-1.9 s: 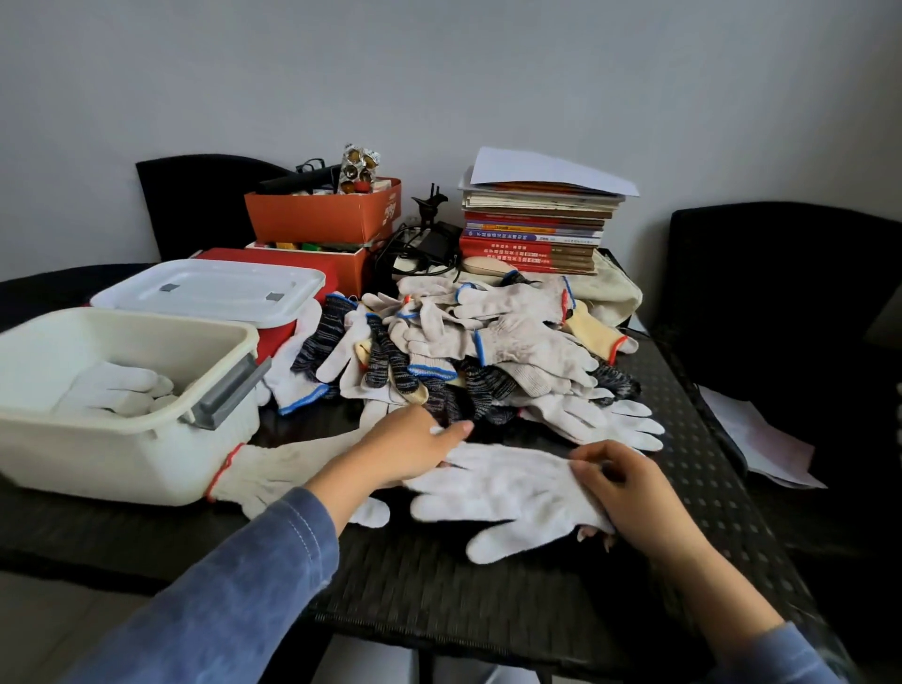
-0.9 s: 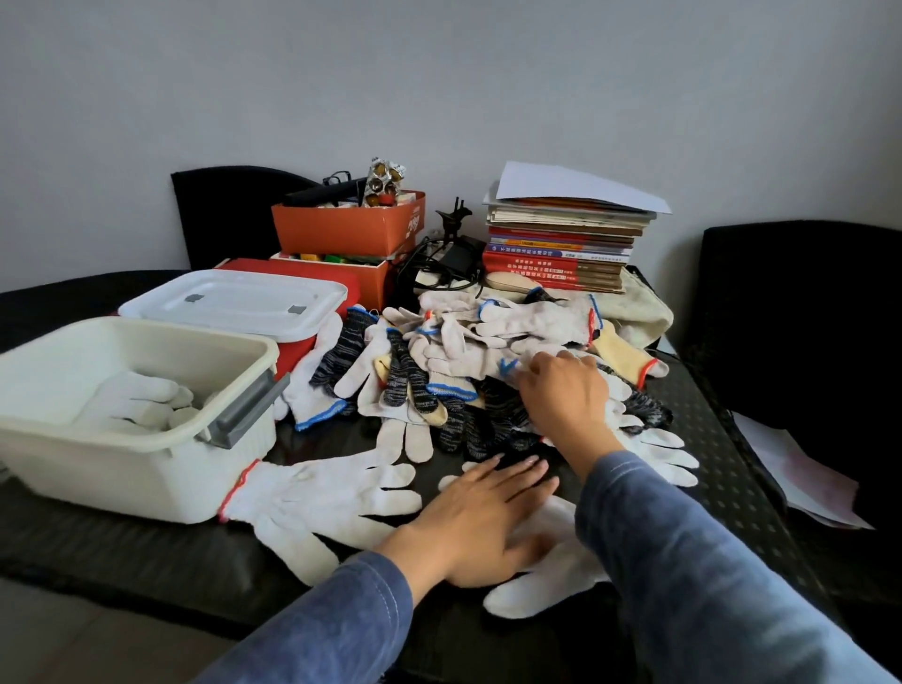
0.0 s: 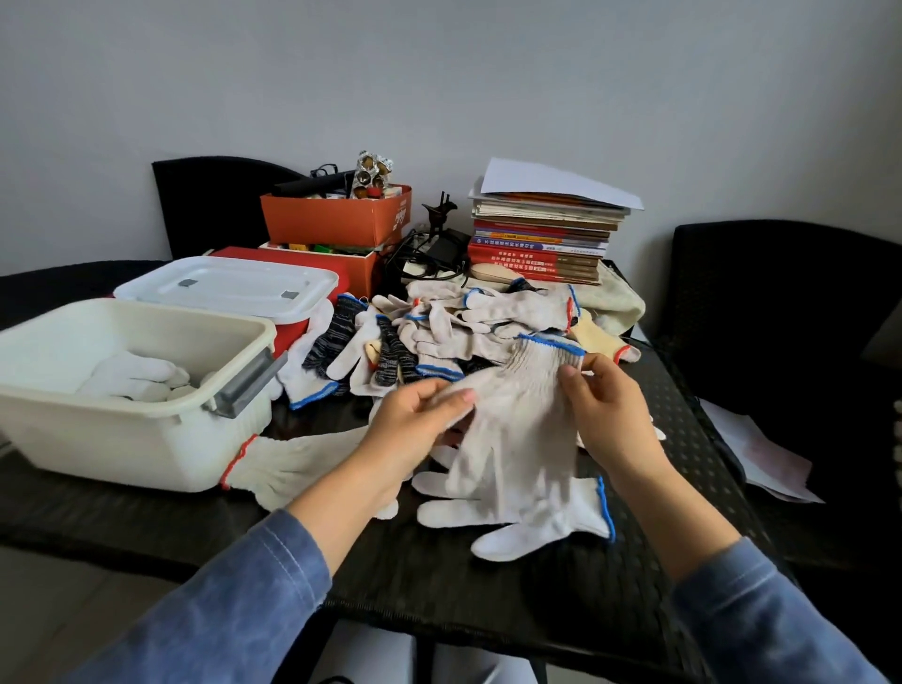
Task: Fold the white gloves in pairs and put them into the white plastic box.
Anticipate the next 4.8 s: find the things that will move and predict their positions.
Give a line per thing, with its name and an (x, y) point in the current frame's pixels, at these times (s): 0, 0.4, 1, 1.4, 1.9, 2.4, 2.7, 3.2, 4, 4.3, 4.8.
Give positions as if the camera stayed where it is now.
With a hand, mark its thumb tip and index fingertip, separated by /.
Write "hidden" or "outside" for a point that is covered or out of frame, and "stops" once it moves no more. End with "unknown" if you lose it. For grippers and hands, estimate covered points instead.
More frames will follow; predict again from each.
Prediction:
off-white glove with blue cuff: (519, 420) (536, 460) (520, 441) (522, 477) (521, 485) (541, 496) (543, 496) (525, 496) (534, 484) (523, 485) (495, 485)
left hand: (471, 390)/(472, 398) (514, 516)/(533, 506) (495, 407)/(498, 440) (486, 434)/(478, 432) (462, 435)/(476, 402) (523, 527)/(534, 456) (528, 574)/(524, 529) (499, 571)/(498, 558) (514, 522)/(519, 509) (511, 548)/(503, 526) (494, 500)/(460, 527)
right hand: (561, 364)/(568, 391) (567, 402)/(554, 435) (569, 426)/(554, 394) (578, 490)/(562, 456) (576, 495)/(559, 457) (590, 505)/(573, 453) (557, 505)/(558, 479) (540, 560)/(544, 532) (534, 519)/(552, 528) (522, 522)/(529, 540) (536, 527)/(554, 543)

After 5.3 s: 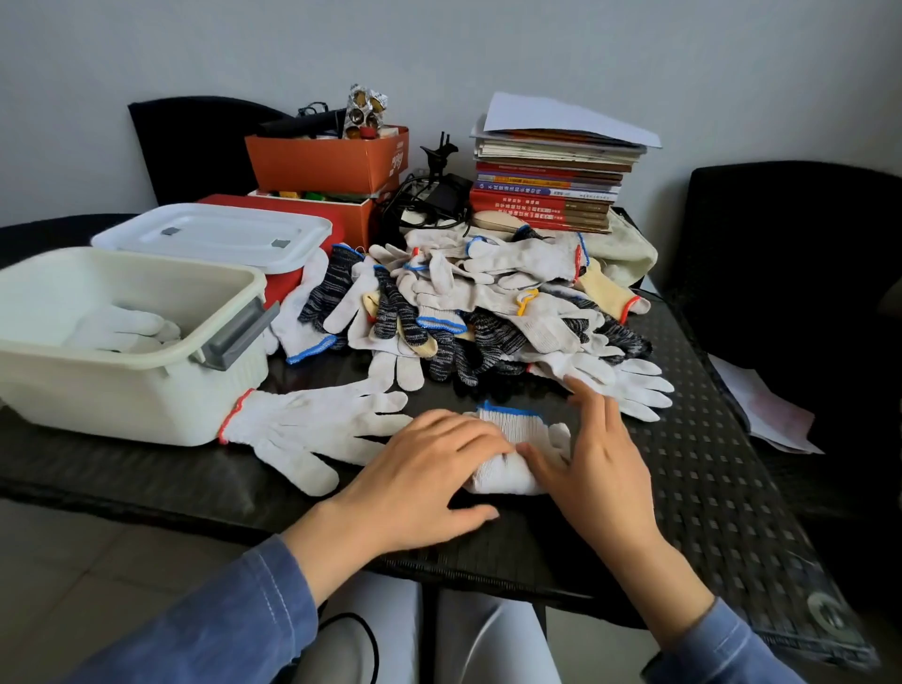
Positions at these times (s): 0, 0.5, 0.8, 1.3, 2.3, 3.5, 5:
white glove with blue cuff: (510, 458) (464, 410) (323, 296) (152, 257) (122, 337) stops
off-white glove with blue cuff: (524, 441) (498, 445) (364, 348) (142, 270) hidden hidden hidden
white glove with blue cuff: hidden hidden hidden hidden hidden (549, 330) (515, 435)
left hand: (495, 504)/(509, 455) (454, 373)/(439, 350) (328, 287)/(328, 284) (122, 233)/(123, 237) (334, 265)/(303, 275) (479, 347)/(484, 319) (418, 334)/(421, 327)
right hand: (526, 443)/(559, 391) (485, 390)/(480, 367) (367, 287)/(359, 278) (252, 228)/(235, 211) (433, 305)/(411, 302) (589, 379)/(571, 364) (519, 468)/(488, 416)

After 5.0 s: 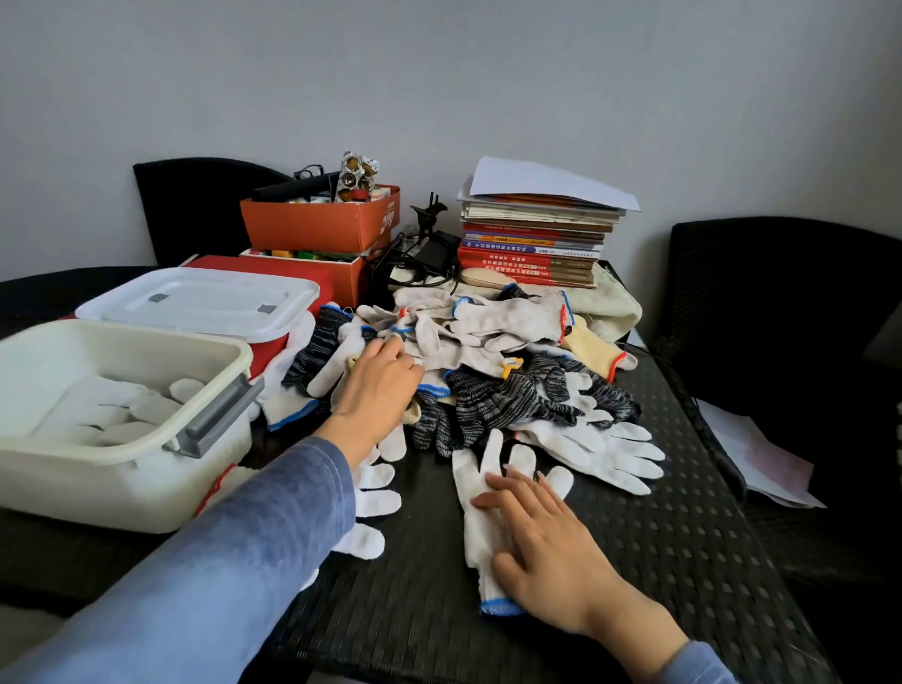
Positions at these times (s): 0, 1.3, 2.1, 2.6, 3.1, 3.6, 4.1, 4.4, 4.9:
white glove with blue cuff: (496, 519) (524, 616) (524, 616) (524, 616) (518, 590) (506, 613) stops
off-white glove with blue cuff: (427, 374) (503, 437) (513, 551) (530, 495) (543, 492) (533, 499) (477, 464) (489, 504) (497, 548)
left hand: (402, 399)/(405, 392) (472, 429)/(471, 428) (447, 471)/(462, 489) (441, 474)/(431, 449) (509, 602)/(500, 555) (415, 481)/(452, 499) (463, 408)/(494, 455) (481, 462)/(491, 467) (489, 502)/(479, 518)
right hand: (502, 551)/(472, 490) (524, 398)/(537, 394) (563, 524)/(560, 523) (592, 464)/(596, 447) (580, 515)/(582, 492) (578, 499)/(584, 473) (539, 518)/(518, 505) (561, 538)/(543, 493) (545, 553)/(545, 542)

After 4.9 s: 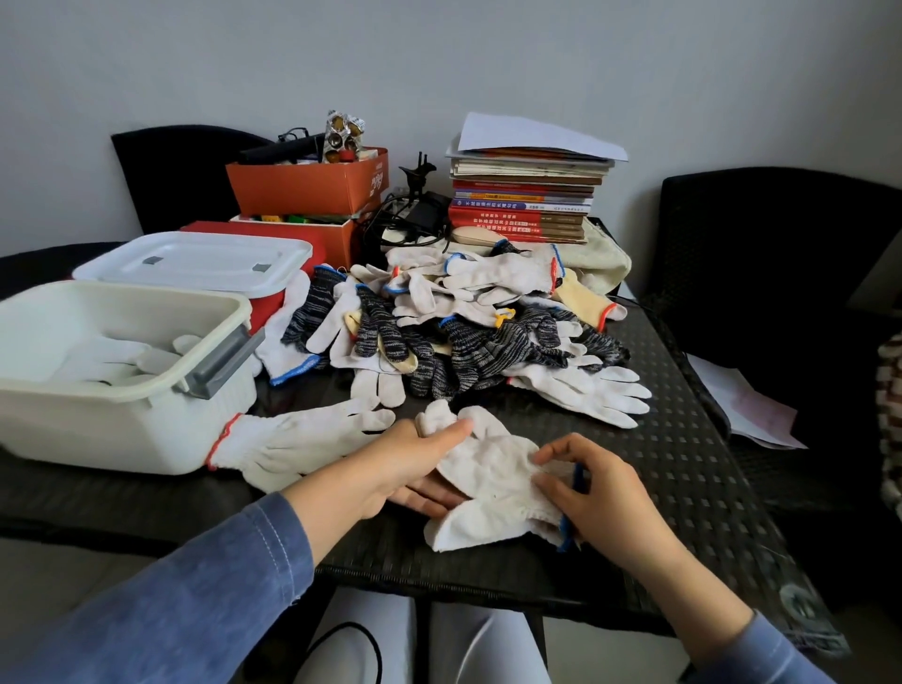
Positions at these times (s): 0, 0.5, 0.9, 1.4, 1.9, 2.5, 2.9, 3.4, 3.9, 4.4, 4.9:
white glove with blue cuff: (514, 530) (514, 530) hidden hidden hidden hidden hidden (490, 461) (480, 455) (398, 385) (75, 293)
off-white glove with blue cuff: (493, 477) (499, 470) (496, 475) (505, 465) (494, 459) (502, 456) (504, 448) (471, 437) (487, 437) (438, 417) (109, 313)
left hand: (484, 432)/(477, 451) (495, 502)/(488, 394) (484, 474)/(466, 358) (498, 528)/(506, 444) (468, 538)/(476, 497) (496, 458)/(484, 418) (476, 499)/(499, 467) (486, 456)/(466, 457) (471, 501)/(469, 458) (401, 362)/(392, 358) (48, 297)/(23, 342)
right hand: (538, 477)/(537, 466) (546, 487)/(539, 466) (542, 484)/(534, 456) (507, 526)/(512, 517) (514, 506)/(525, 511) (505, 512)/(505, 464) (533, 520)/(519, 493) (504, 461)/(524, 410) (498, 444)/(501, 414) (413, 377)/(425, 347) (79, 266)/(106, 237)

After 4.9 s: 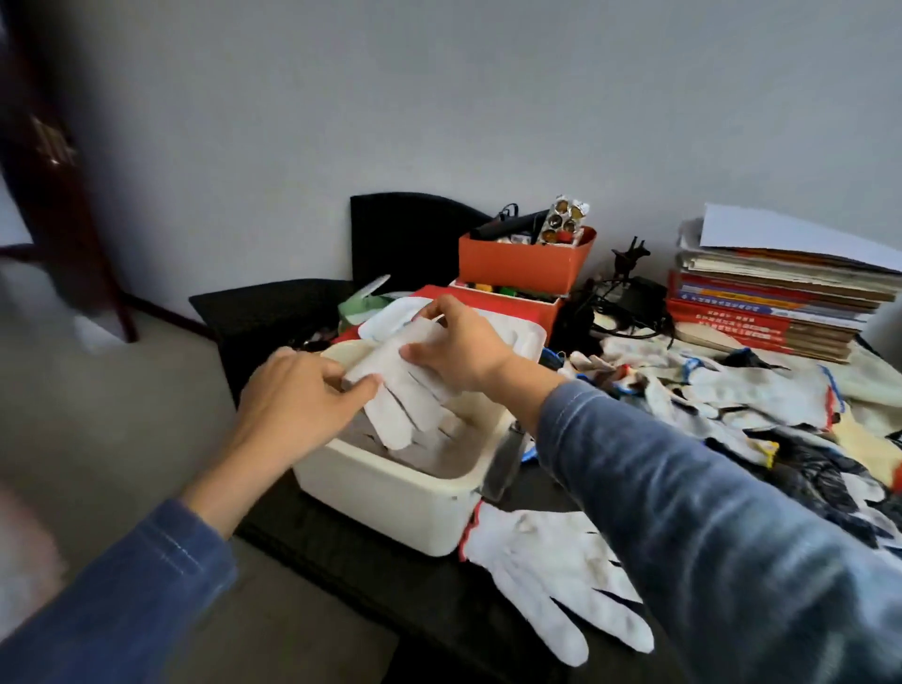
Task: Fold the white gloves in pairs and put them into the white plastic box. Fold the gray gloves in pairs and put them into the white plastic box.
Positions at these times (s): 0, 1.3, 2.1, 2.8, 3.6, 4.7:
white glove with blue cuff: (402, 374) (377, 419) stops
gray knit glove with blue cuff: hidden (762, 478) (758, 547) (800, 636) (762, 625) (793, 672)
gray knit glove with blue cuff: (608, 428) (608, 428) (608, 428) (608, 428) (618, 418) (765, 528)
left hand: (378, 373)/(351, 406) (632, 521)/(640, 526) (745, 576)/(747, 523) (709, 577)/(690, 598) (614, 427)/(608, 391) (768, 521)/(785, 510)
right hand: (398, 345)/(419, 321) (697, 515)/(675, 505) (779, 574)/(765, 571) outside (724, 632)/(697, 565) (864, 564)/(763, 562)

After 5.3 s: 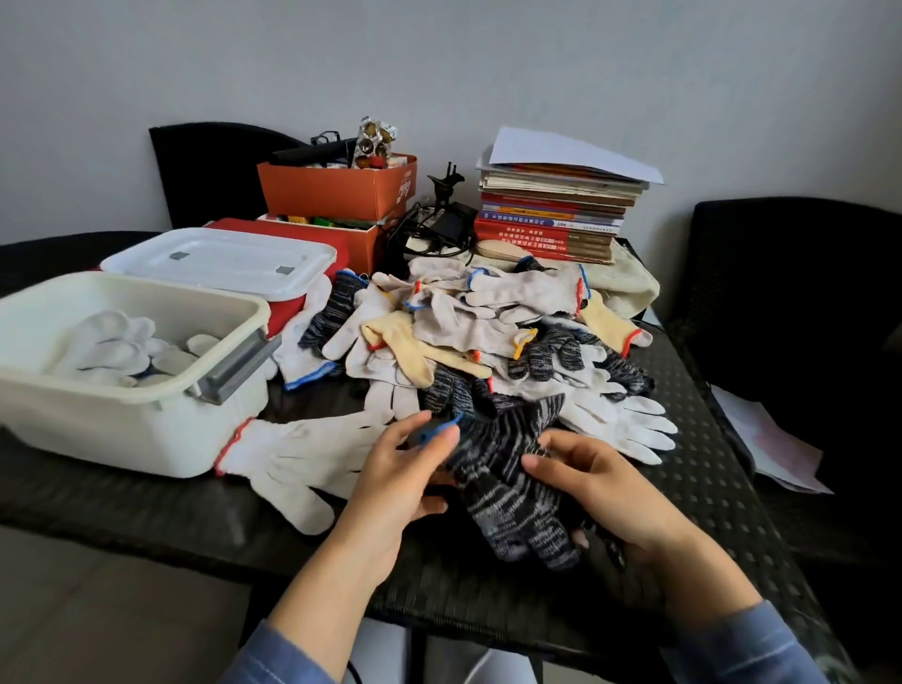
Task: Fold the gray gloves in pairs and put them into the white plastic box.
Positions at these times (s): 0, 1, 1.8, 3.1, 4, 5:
gray knit glove with blue cuff: hidden hidden hidden (469, 501) (489, 473) (406, 375)
gray knit glove with blue cuff: (505, 472) (488, 463) (510, 483) (504, 464) (492, 484) (424, 408)
left hand: (462, 437)/(448, 417) (447, 461)/(429, 436) (494, 472)/(479, 451) (415, 479)/(475, 445) (464, 459)/(429, 491) (394, 366)/(390, 371)
right hand: (521, 462)/(537, 475) (512, 413)/(525, 407) (477, 433)/(483, 406) (536, 531)/(479, 482) (523, 452)/(518, 432) (432, 371)/(432, 350)

